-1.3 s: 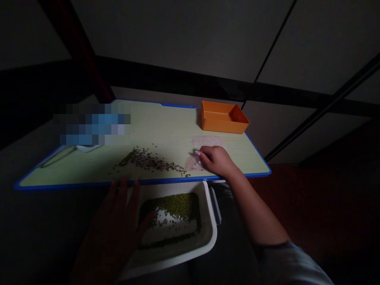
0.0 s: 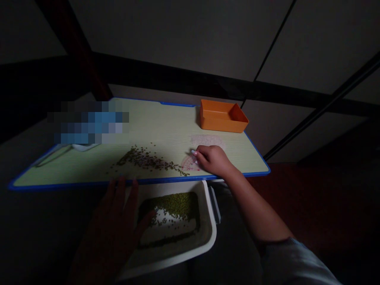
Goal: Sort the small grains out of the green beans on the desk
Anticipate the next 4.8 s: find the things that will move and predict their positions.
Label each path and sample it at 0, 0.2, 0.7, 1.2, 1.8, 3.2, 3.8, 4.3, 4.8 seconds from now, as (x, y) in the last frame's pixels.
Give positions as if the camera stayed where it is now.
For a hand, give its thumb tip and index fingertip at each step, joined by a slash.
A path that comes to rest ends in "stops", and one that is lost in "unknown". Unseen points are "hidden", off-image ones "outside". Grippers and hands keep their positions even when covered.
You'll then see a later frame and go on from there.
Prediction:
clear pink plastic protractor: (191, 163) (191, 162) (189, 162) (189, 161) (187, 162) (193, 162) (201, 158) (197, 160) (196, 164)
right hand: (194, 153)/(197, 160) (194, 153)/(196, 160) (193, 153)/(196, 159) (191, 151)/(194, 157) (190, 153)/(193, 160) (199, 153)/(201, 162) (206, 147)/(210, 158) (204, 151)/(205, 160) (200, 155)/(202, 164)

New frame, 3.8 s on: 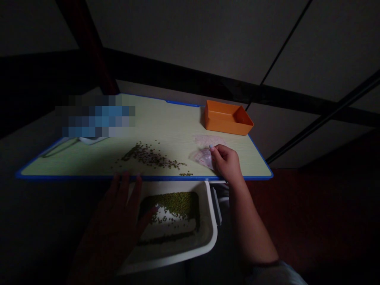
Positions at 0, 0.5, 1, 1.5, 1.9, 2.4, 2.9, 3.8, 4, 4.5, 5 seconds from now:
clear pink plastic protractor: (205, 158) (201, 160) (199, 164) (196, 164) (192, 167) (192, 169) (190, 167) (203, 165) (197, 167) (181, 174) (196, 168)
right hand: (210, 148)/(213, 159) (208, 151)/(208, 160) (204, 155)/(205, 164) (201, 155)/(203, 164) (197, 156)/(200, 166) (194, 158)/(202, 168) (194, 156)/(199, 166) (210, 159)/(211, 169) (188, 177)/(194, 184) (181, 182)/(184, 186) (197, 175)/(197, 175)

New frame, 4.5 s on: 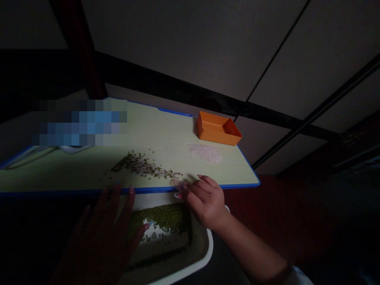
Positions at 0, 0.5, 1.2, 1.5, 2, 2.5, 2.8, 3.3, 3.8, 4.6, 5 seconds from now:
clear pink plastic protractor: (179, 184) (193, 178) (194, 177) (195, 172) (193, 167) (199, 172) (198, 170) (198, 171) (195, 174) (193, 173) (189, 174)
right hand: (180, 194)/(182, 197) (195, 185)/(194, 186) (198, 181)/(198, 182) (199, 175)/(200, 178) (197, 170)/(195, 171) (207, 175)/(201, 177) (206, 166)/(203, 173) (203, 165)/(202, 172) (201, 169)/(201, 177) (199, 165)/(198, 172) (196, 166)/(195, 173)

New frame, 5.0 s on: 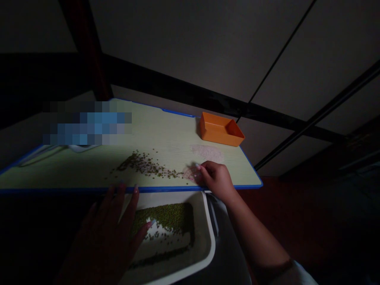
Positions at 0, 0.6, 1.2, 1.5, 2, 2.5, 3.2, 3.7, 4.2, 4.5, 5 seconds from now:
clear pink plastic protractor: (192, 174) (198, 169) (190, 168) (191, 172) (190, 168) (199, 153) (189, 159) (180, 165) (192, 171) (205, 172) (202, 174)
right hand: (198, 166)/(197, 173) (204, 163)/(202, 169) (199, 162)/(197, 168) (198, 165)/(197, 171) (198, 163)/(199, 167) (200, 149)/(207, 151) (194, 159)/(197, 155) (182, 158)/(185, 157) (195, 164)/(198, 165) (208, 161)/(210, 167) (206, 164)/(207, 170)

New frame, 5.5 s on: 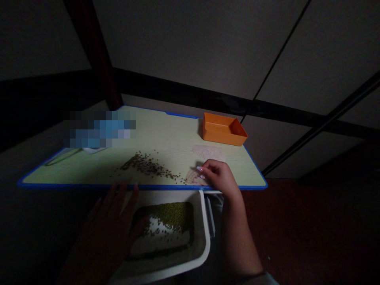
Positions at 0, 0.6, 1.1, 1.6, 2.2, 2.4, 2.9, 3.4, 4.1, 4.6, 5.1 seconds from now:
clear pink plastic protractor: (195, 177) (197, 174) (195, 176) (193, 178) (194, 178) (193, 177) (195, 176) (194, 176) (189, 176) (188, 178) (186, 179)
right hand: (198, 168)/(202, 175) (202, 165)/(204, 172) (199, 167)/(203, 174) (197, 169)/(201, 176) (198, 169)/(202, 176) (197, 169)/(200, 176) (200, 167)/(203, 174) (198, 168)/(201, 175) (194, 168)/(196, 175) (192, 169)/(195, 176) (190, 170)/(193, 176)

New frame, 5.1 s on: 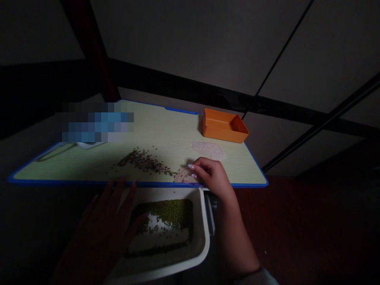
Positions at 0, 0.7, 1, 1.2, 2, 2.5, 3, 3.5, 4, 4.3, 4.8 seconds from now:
clear pink plastic protractor: (185, 176) (189, 172) (193, 172) (191, 171) (193, 172) (189, 173) (190, 175) stops
right hand: (189, 166)/(192, 173) (193, 164)/(195, 170) (200, 163)/(203, 170) (198, 163)/(201, 169) (199, 163)/(202, 170) (195, 164)/(198, 171) (195, 166)/(199, 174) stops

